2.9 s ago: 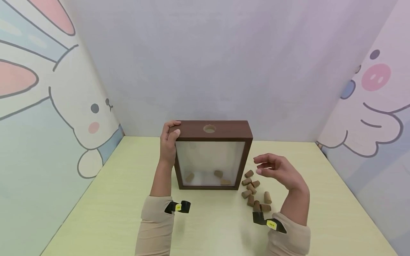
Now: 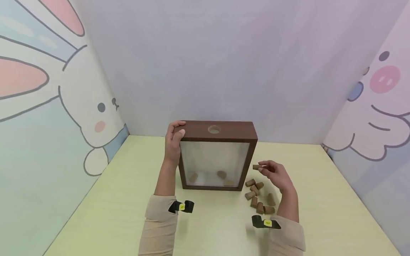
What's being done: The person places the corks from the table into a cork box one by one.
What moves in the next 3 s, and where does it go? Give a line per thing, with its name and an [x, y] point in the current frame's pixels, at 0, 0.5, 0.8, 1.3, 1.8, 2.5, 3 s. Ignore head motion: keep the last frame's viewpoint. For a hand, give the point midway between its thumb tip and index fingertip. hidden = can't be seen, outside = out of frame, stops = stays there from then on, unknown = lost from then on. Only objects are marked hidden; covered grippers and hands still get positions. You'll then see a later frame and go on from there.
brown cork: [257, 167] [259, 163] [261, 160] [269, 150] [271, 136] [257, 119] [237, 112]
right hand: [261, 168] [265, 163] [268, 162] [276, 152] [279, 139] [265, 120] [242, 111]

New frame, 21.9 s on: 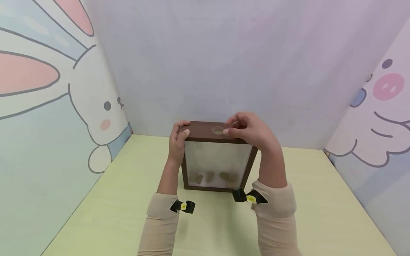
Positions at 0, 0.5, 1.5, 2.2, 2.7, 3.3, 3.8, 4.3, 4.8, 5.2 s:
light tan cork: hidden [256, 193] [256, 193] [256, 193] [256, 193] [256, 193] [257, 192] [259, 189] [261, 179] [255, 171]
right hand: [227, 129] [244, 144] [257, 174] [262, 182] [263, 188] [259, 193] [259, 193] [262, 189] [262, 180] [256, 173]

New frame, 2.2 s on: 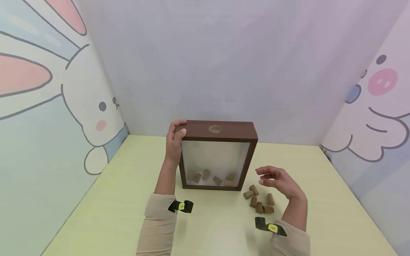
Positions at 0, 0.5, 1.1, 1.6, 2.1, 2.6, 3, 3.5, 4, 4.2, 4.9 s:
light tan cork: [254, 190] [254, 190] [254, 190] [255, 189] [257, 187] [259, 176] [252, 169] [261, 160] [268, 148] [267, 142] [257, 123]
right hand: [260, 179] [261, 185] [257, 190] [257, 190] [260, 187] [260, 178] [254, 171] [263, 162] [268, 149] [269, 143] [259, 123]

